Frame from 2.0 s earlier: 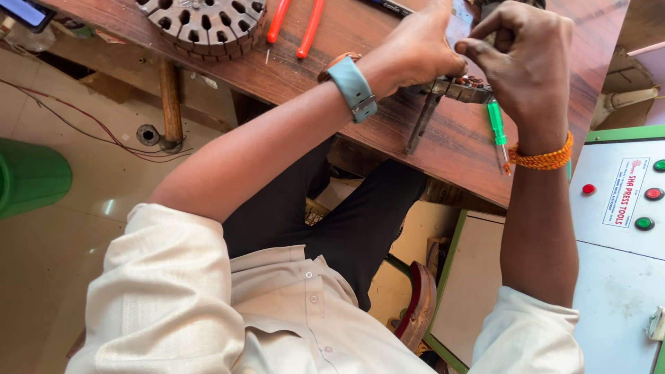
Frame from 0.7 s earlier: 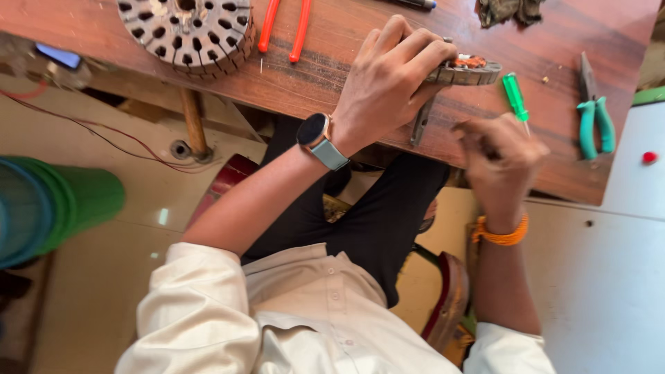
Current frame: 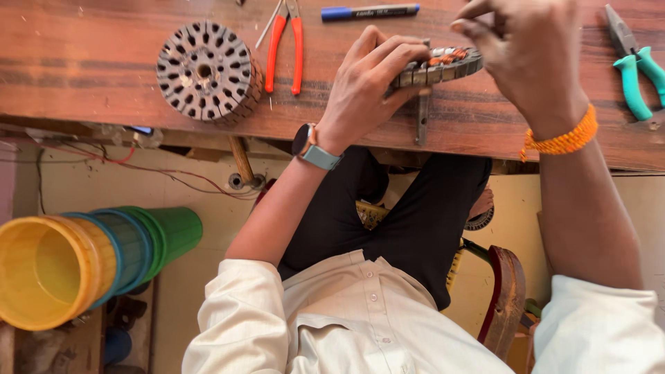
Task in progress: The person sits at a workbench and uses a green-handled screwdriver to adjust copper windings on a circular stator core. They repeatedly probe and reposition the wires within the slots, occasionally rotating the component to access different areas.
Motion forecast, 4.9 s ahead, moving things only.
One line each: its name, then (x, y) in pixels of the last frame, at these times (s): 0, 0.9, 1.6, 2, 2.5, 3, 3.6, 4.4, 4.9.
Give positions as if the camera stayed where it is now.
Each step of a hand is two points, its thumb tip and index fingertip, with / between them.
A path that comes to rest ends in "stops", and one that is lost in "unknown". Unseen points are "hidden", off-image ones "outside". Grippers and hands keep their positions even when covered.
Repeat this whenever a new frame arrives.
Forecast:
circular stator core with shaft and copper windings: (436, 69) (426, 64) (430, 69) (412, 62) (366, 58) (368, 64) (383, 62) (391, 62) (394, 58)
left hand: (426, 91)/(426, 49) (423, 57)/outside (420, 109)/(410, 42) (382, 82)/(388, 52) (334, 78)/(341, 43) (337, 82)/(342, 53) (349, 78)/(360, 38) (382, 84)/(377, 47) (387, 81)/(383, 45)
right hand: (463, 24)/(466, 23) (426, 81)/(430, 74) (407, 116)/(414, 118) (392, 115)/(398, 112) (385, 119)/(388, 118) (384, 120)/(392, 118) (406, 117)/(405, 115) (420, 102)/(426, 101) (419, 68)/(426, 67)

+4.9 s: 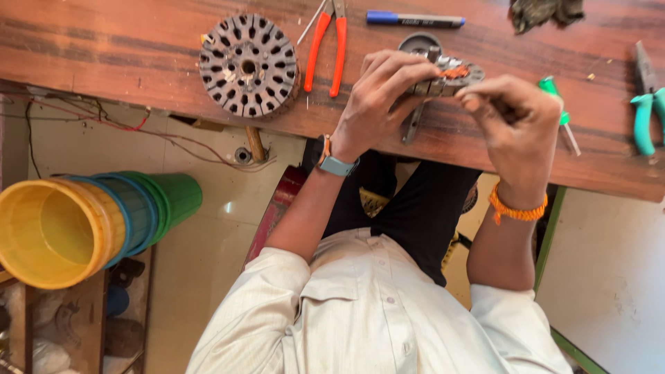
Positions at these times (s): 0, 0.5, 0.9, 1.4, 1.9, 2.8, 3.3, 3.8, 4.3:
thin copper wire strand: hidden hidden (429, 43) (434, 80) hidden hidden hidden hidden (455, 90)
left hand: (426, 97)/(432, 68) (437, 108)/(432, 69) (436, 78)/outside (432, 78)/outside (434, 73)/(457, 29) (431, 96)/(442, 66) (457, 63)/outside (453, 65)/outside (443, 79)/outside
right hand: (463, 96)/(468, 94) (480, 29)/(473, 29) (436, 25)/(439, 18) (437, 91)/(442, 92) (419, 121)/(419, 123) (480, 62)/(480, 64) (458, 37)/(463, 35) (475, 70)/(479, 73) (464, 115)/(460, 109)

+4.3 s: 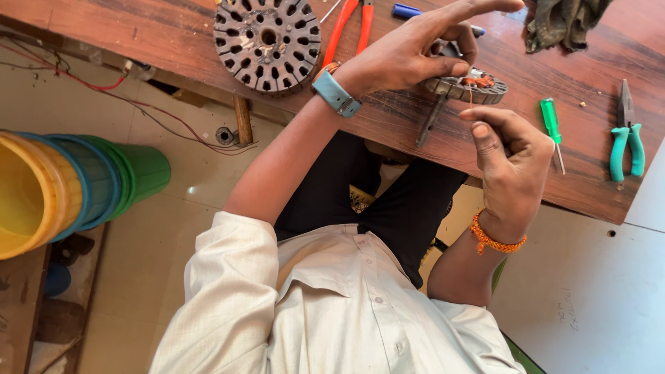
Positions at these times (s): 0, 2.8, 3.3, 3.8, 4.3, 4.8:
thin copper wire strand: (471, 98) hidden hidden hidden (461, 53) (456, 76)
right hand: (476, 123)/(472, 117) (581, 258)/(563, 242) (444, 119)/(437, 110) (484, 116)/(483, 120) (481, 34)/(480, 34) (454, 92)/(461, 92)

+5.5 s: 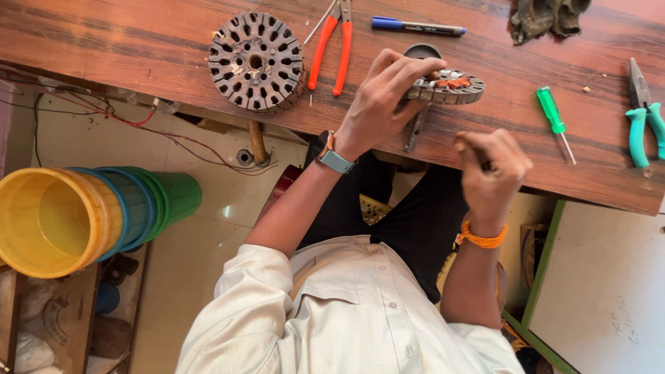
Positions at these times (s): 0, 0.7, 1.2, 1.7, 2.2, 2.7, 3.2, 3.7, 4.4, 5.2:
thin copper wire strand: hidden hidden hidden hidden hidden hidden (441, 89) (429, 103) hidden hidden
left hand: (429, 102)/(443, 59) (421, 104)/(428, 76) (417, 105)/(425, 76) (419, 101)/(426, 71) (426, 99)/(423, 50) (436, 77)/outside (435, 73)/(451, 23) (434, 68)/(441, 48) (428, 99)/(440, 65) (416, 96)/(431, 64)
right hand: (460, 136)/(461, 137) (471, 88)/(472, 89) (467, 88)/(469, 87) (445, 51)/(451, 42) (442, 28)/(461, 24) (453, 44)/(468, 42) (447, 100)/(455, 102) (424, 123)/(429, 125) (423, 125)/(428, 124) (450, 128)/(452, 129)

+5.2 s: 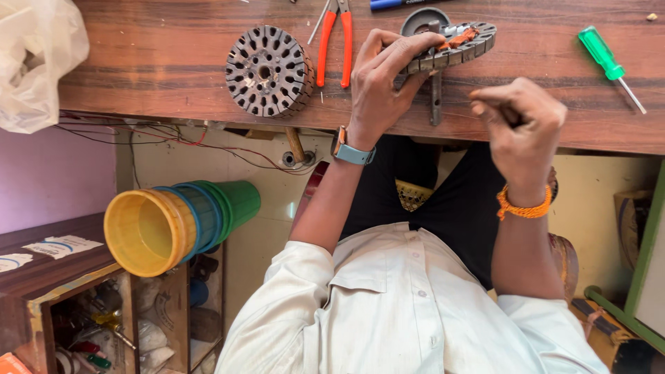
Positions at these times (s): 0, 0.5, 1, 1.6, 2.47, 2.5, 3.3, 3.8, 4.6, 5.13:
circular stator core with shaft and copper windings: (449, 50) (450, 48) (447, 51) (448, 51) (450, 46) (453, 44) (454, 42) (460, 43) (464, 48) (461, 41)
left hand: (430, 70)/(436, 34) (434, 69)/(441, 35) (435, 71)/(446, 33) (437, 71)/(444, 36) (451, 61)/outside (452, 51)/outside (453, 41)/outside (449, 63)/(452, 25) (447, 68)/(458, 26) (462, 47)/outside
right hand: (475, 97)/(476, 97) (499, 35)/(499, 36) (491, 31)/(490, 32) (496, 31)/(496, 31) (455, 2)/outside (454, 2)/outside (450, 84)/(459, 83) (523, 67)/(526, 73) (506, 15)/(508, 21) outside

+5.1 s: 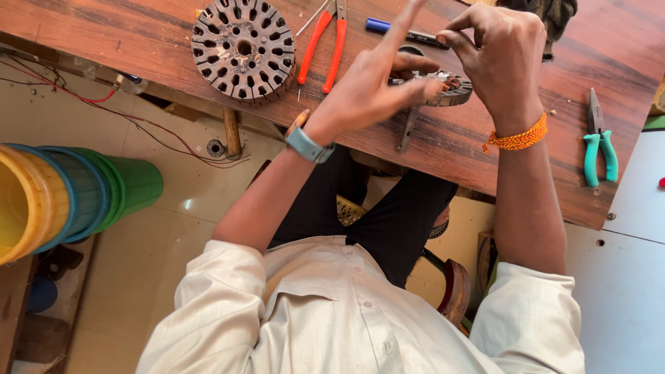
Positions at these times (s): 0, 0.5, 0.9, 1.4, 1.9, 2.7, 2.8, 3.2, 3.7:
circular stator core with shaft and copper windings: (434, 88) (426, 89) (433, 88) (361, 59) (361, 57) (391, 54) (388, 50) (405, 70) (399, 75)
left hand: (434, 94)/(417, 5) (431, 83)/(454, 24) (436, 84)/(449, 49) (362, 63)/(360, 43) (354, 66)/(359, 52) (382, 68)/(393, 39) (379, 64)/(390, 33) (403, 81)/(418, 51) (395, 90)/(411, 59)
right hand: (445, 34)/(457, 33) (445, 83)/(453, 85) (407, 134)/(410, 135) (357, 201)/(367, 191) outside (422, 249)/(424, 241) (419, 240)/(420, 232) (452, 249)/(453, 243) (498, 274)/(497, 263)

